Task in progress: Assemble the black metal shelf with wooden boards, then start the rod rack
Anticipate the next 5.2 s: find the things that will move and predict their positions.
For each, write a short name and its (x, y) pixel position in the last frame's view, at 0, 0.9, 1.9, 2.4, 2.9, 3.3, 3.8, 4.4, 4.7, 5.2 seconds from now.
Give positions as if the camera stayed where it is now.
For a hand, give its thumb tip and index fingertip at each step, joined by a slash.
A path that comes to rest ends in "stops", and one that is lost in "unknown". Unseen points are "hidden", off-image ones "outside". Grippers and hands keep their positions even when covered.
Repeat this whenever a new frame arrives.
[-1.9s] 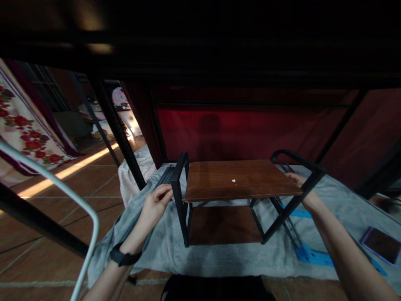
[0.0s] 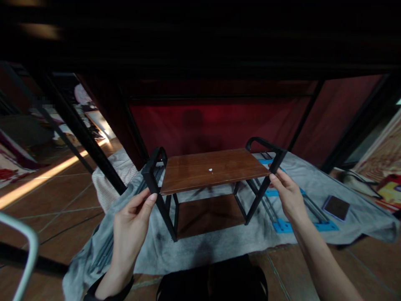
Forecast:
left hand: (155, 195)/(152, 188) (157, 195)/(153, 186) (153, 197)/(151, 192) (151, 198)/(147, 193) (149, 199)/(145, 194) (145, 201)/(142, 193) (153, 201)/(149, 193) (149, 198)/(149, 195) stops
right hand: (271, 175)/(268, 165) (271, 176)/(268, 169) (275, 176)/(273, 177) (276, 175)/(272, 174) (273, 175)/(269, 171) (269, 175)/(266, 169) (272, 175)/(269, 170) (276, 173)/(273, 171) (274, 173)/(274, 174) (274, 174)/(275, 175)

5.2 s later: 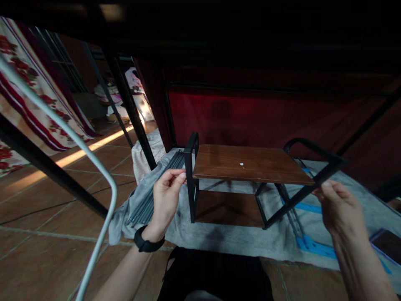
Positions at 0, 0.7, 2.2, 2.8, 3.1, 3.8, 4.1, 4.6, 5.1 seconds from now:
left hand: (186, 176)/(185, 172) (187, 177)/(185, 173) (187, 178)/(185, 176) (184, 180)/(184, 177) (185, 179)/(183, 178) (183, 173)/(181, 169) (183, 174)/(181, 169) (182, 177)/(182, 171) (179, 175)/(177, 170)
right hand: (320, 183)/(320, 185) (319, 185)/(324, 187) (317, 185)/(323, 187) (318, 185)/(322, 185) (317, 185)/(321, 186) (318, 182)/(320, 184) (318, 183)/(321, 185) (318, 182)/(318, 182) (314, 180)/(313, 180)

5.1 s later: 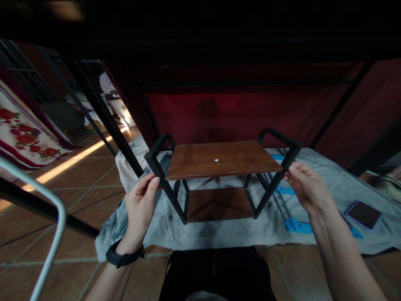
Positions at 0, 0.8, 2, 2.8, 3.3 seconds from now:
black metal shelf with wooden boards: (217, 173) (223, 172) (227, 174) (224, 174) (222, 173)
left hand: (158, 179)/(157, 174) (165, 177)/(161, 174) (159, 176)/(161, 173) (168, 162)/(169, 162) unknown
right hand: (288, 167)/(288, 167) (293, 165)/(292, 168) (297, 164)/(294, 164) (289, 155)/(287, 154) (291, 144)/(285, 148)

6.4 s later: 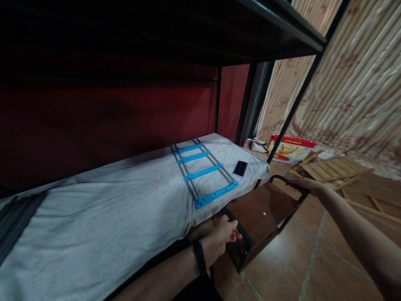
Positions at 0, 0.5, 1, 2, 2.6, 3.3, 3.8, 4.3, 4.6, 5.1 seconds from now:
black metal shelf with wooden boards: (262, 219) (250, 211) (248, 205) (246, 207) (246, 207) (230, 210) stops
left hand: (238, 221)/(237, 222) (231, 218)/(229, 217) (230, 213)/(229, 213) (232, 215)/(229, 214) (226, 216)/(224, 218) (153, 223)/(156, 226) (111, 240)/(116, 240) (60, 286)/(57, 278) (50, 292)/(50, 284) (49, 292)/(52, 282)
right hand: (288, 179)/(290, 181) (270, 182)/(270, 187) unknown

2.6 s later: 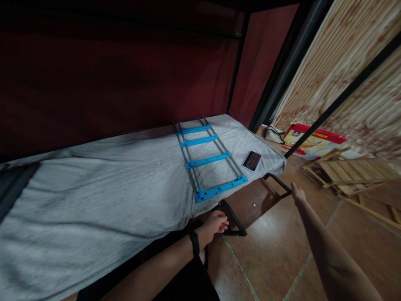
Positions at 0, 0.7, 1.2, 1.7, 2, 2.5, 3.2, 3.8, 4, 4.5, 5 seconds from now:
black metal shelf with wooden boards: (253, 207) (235, 212) stops
gray rack side frame with blue crossbars: (207, 159) (207, 159) (207, 159) (207, 159) (207, 159) (205, 162) (146, 167) (116, 200) (117, 202) (113, 205) (125, 200)
left hand: (229, 216)/(226, 217) (143, 220)/(148, 221) (98, 230)/(104, 229) (48, 266)/(46, 257) (37, 273)/(39, 263) (36, 272)/(41, 260) (34, 276)/(43, 261) (30, 278)/(42, 261) (29, 278)/(56, 250) (88, 244)/(91, 230) (82, 243)/(94, 232)
right hand: (289, 182)/(285, 184) (278, 187)/(278, 189) (188, 206)/(189, 206) (169, 212)/(167, 206) (171, 208)/(169, 201) (194, 182)/(197, 182) (129, 199)/(136, 200) (85, 247)/(82, 240) (84, 255)/(84, 244) (165, 201)/(172, 192) (157, 200)/(161, 195)

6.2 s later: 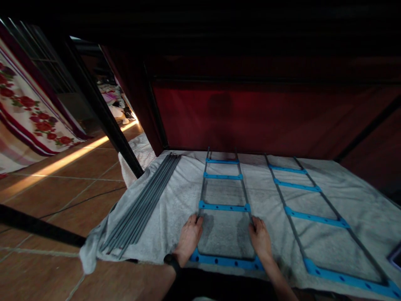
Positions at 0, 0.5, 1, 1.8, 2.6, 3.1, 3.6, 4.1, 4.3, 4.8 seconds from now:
gray metal rod: hidden hidden hidden hidden hidden (156, 204) (161, 200) (226, 201) (248, 217) (274, 220)
left hand: (197, 228)/(203, 221) (197, 226)/(202, 219) (197, 224)/(202, 218) (197, 225)/(199, 213) (199, 224)/(199, 213) (152, 223)/(154, 215) (153, 220)/(155, 214) (205, 233)/(208, 230) (217, 248)/(223, 242) (195, 220)/(195, 212)
right hand: (251, 225)/(250, 220) (250, 225)/(249, 220) (250, 223)/(249, 219) (250, 225)/(249, 219) (225, 235)/(222, 224) (224, 237)/(221, 225) (225, 237)/(221, 225) (228, 232)/(225, 223) (234, 225)/(228, 223) (266, 219)/(264, 217)

